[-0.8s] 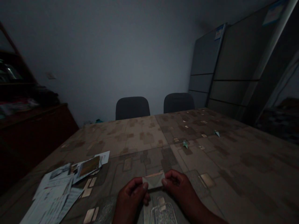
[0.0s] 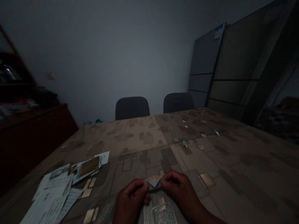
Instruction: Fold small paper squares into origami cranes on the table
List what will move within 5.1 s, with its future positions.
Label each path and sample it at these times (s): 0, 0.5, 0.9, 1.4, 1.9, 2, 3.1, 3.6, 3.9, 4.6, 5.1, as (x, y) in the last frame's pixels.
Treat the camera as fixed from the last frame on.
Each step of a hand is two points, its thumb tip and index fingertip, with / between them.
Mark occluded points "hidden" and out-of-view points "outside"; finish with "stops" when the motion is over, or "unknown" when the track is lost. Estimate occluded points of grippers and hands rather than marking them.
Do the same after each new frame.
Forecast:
left hand: (150, 184)/(149, 187) (150, 185)/(150, 187) (150, 185)/(150, 187) (151, 185)/(150, 188) (151, 185)/(150, 188) (151, 185)/(150, 188) (151, 186)/(150, 187) (151, 184)/(152, 187) (152, 182)/(150, 182) (154, 178)/(151, 180) (158, 182)/(157, 181)

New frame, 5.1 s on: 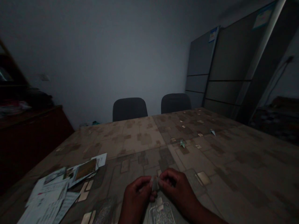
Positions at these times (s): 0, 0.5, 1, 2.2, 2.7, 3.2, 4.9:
small folded paper square: (155, 184) (158, 184) (157, 186) (156, 183) (158, 197) (160, 198) (159, 205)
left hand: (156, 182)/(155, 182) (156, 181)/(157, 182) (157, 189)/(155, 180) (158, 188)/(153, 189) (151, 207)/(153, 199) (149, 218)/(160, 208) unknown
right hand: (160, 182)/(159, 185) (161, 184)/(160, 182) (162, 189)/(158, 180) (160, 187)/(161, 188) (163, 194)/(165, 197) (168, 193)/(169, 194) (156, 202)/(161, 192)

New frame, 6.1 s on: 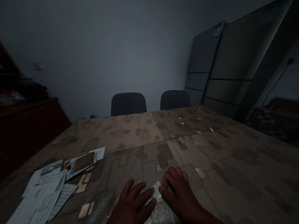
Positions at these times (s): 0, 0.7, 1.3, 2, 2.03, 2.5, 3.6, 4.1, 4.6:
small folded paper square: (156, 191) (158, 194) (160, 200) (161, 198) (161, 198) (161, 196) (160, 198) (159, 195) (159, 198)
left hand: (143, 206)/(155, 202) (143, 207)/(155, 204) (158, 210)/(156, 203) (158, 208)/(161, 200) (158, 208)/(161, 199) (157, 201)/(159, 195) (155, 201)/(158, 197) (154, 194)/(158, 197) (155, 196)/(158, 197)
right hand: (164, 187)/(165, 190) (168, 192)/(158, 190) (173, 189)/(168, 188) (176, 192)/(169, 200) (177, 192)/(169, 200) (177, 194)/(168, 201) (171, 197)/(165, 196) (174, 191)/(167, 196) (174, 195)/(165, 198)

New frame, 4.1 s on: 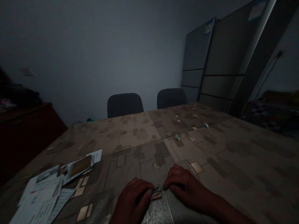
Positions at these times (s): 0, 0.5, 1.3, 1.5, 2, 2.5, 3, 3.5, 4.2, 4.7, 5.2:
left hand: (152, 191)/(156, 194) (153, 194)/(156, 194) (152, 195)/(156, 195) (153, 197)/(156, 195) (153, 200)/(154, 197) (153, 207)/(155, 199) (152, 198)/(152, 197) (148, 196)/(150, 197) (147, 196)/(154, 190) (148, 197)/(154, 193) (149, 198)/(154, 198)
right hand: (171, 187)/(164, 192) (171, 191)/(162, 194) (166, 188)/(163, 189) (164, 194)/(160, 192) (170, 188)/(166, 189) (172, 186)/(169, 190) (170, 192)/(168, 194) (165, 194)/(162, 196) (167, 190)/(165, 189) (166, 182)/(165, 183) (169, 184)/(167, 187)

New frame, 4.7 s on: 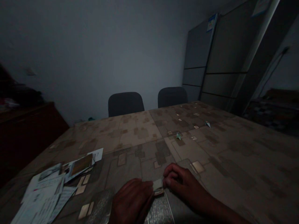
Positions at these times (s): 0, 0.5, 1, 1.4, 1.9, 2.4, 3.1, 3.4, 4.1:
small folded paper square: (158, 187) (158, 190) (159, 185) (159, 186) (157, 187) (158, 187) (156, 186) (156, 179) (160, 169)
left hand: (148, 196)/(154, 192) (150, 197)/(154, 197) (151, 197)/(157, 196) (152, 188)/(151, 183) (150, 184)/(151, 186) (152, 185)/(153, 184) (154, 185)/(151, 189) (157, 177)/(150, 183) (157, 173)/(152, 177)
right hand: (167, 181)/(166, 182) (170, 184)/(167, 186) (163, 189)/(163, 177) (162, 182)/(157, 178) (163, 183)/(155, 175) (162, 183)/(155, 177) (163, 181)/(156, 177) (163, 188)/(163, 169) (164, 179)/(164, 167)

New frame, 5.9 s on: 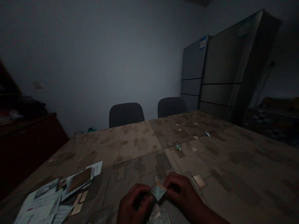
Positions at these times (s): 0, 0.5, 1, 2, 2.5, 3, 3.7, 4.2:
small folded paper square: (158, 192) (157, 192) (157, 193) (161, 190) (161, 188) (160, 183) (161, 187) (160, 190)
left hand: (152, 195)/(152, 197) (151, 194)/(149, 198) (153, 194)/(152, 200) (156, 191)/(153, 197) (155, 191)/(153, 197) (154, 187)/(151, 195) (155, 190)/(153, 196) (156, 192)/(154, 198)
right hand: (165, 193)/(165, 196) (163, 193)/(165, 195) (163, 193)/(165, 193) (165, 191)/(168, 191) (166, 189)/(168, 191) (168, 188)/(169, 190) (167, 189)/(169, 189) (166, 191)/(166, 192)

